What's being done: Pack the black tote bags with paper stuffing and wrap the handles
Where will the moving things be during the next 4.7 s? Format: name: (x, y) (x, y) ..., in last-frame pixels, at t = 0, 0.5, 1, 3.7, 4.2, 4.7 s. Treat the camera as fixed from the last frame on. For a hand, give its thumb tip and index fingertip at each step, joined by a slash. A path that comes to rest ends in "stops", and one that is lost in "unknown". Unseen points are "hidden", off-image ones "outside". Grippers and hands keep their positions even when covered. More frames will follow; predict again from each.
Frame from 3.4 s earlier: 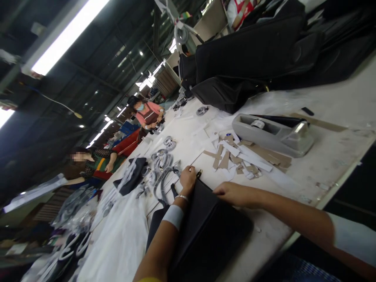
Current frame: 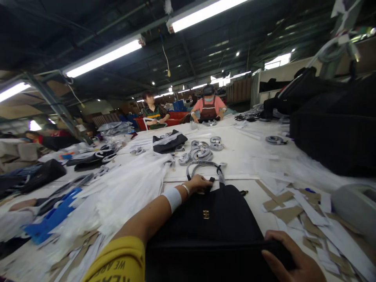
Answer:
black tote bag: (204, 235) (207, 232) (209, 239) hidden hidden (237, 222)

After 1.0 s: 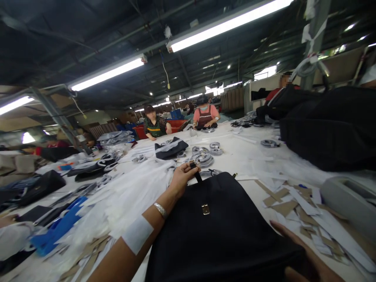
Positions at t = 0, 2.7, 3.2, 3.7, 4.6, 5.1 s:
black tote bag: (217, 231) hidden hidden (241, 212) (235, 213) (239, 219)
white protective strap sleeve: hidden hidden hidden (141, 224) outside outside
left hand: (199, 168)/(197, 166) (137, 231)/(135, 228) (139, 231)/(137, 230) (146, 225)/(145, 215) outside outside

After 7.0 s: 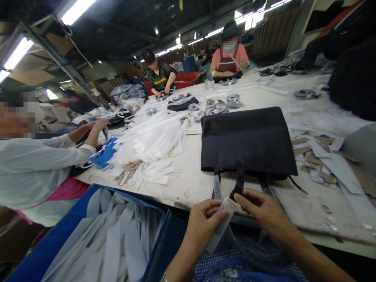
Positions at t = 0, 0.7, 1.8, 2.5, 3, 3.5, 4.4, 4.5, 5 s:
white protective strap sleeve: (222, 224) (224, 220) (226, 199) (227, 188) (226, 187) (228, 184) (230, 179) (229, 182) (234, 181)
left hand: (229, 211)/(228, 205) (231, 205)/(230, 199) (233, 175)/(232, 178) (234, 158)/(234, 164) (237, 170)/(233, 167) (238, 167)/(232, 165) (237, 162)/(237, 157) (237, 161)/(237, 157) (220, 165)/(225, 163)
right hand: (233, 196)/(233, 203) (234, 193)/(234, 202) (240, 170)/(240, 177) (243, 167)/(245, 177) (247, 168)/(243, 168) (246, 164)/(238, 164) (246, 166)/(240, 159) (244, 170)/(235, 164) (244, 172)/(236, 171)

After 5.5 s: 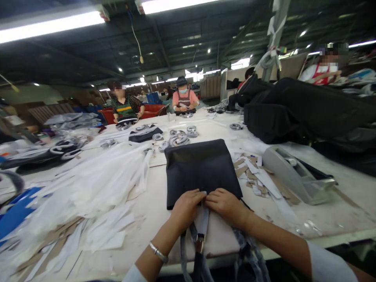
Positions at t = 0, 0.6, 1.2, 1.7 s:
black tote bag: (200, 171) (196, 173) (195, 167) (192, 162)
white protective strap sleeve: (203, 218) (204, 205) hidden hidden
left hand: (196, 202)/(208, 195) (188, 203)/(206, 194) unknown
right hand: (210, 205)/(203, 204) (252, 241)/(233, 225) (229, 211)/(226, 212) (213, 170)/(213, 173)

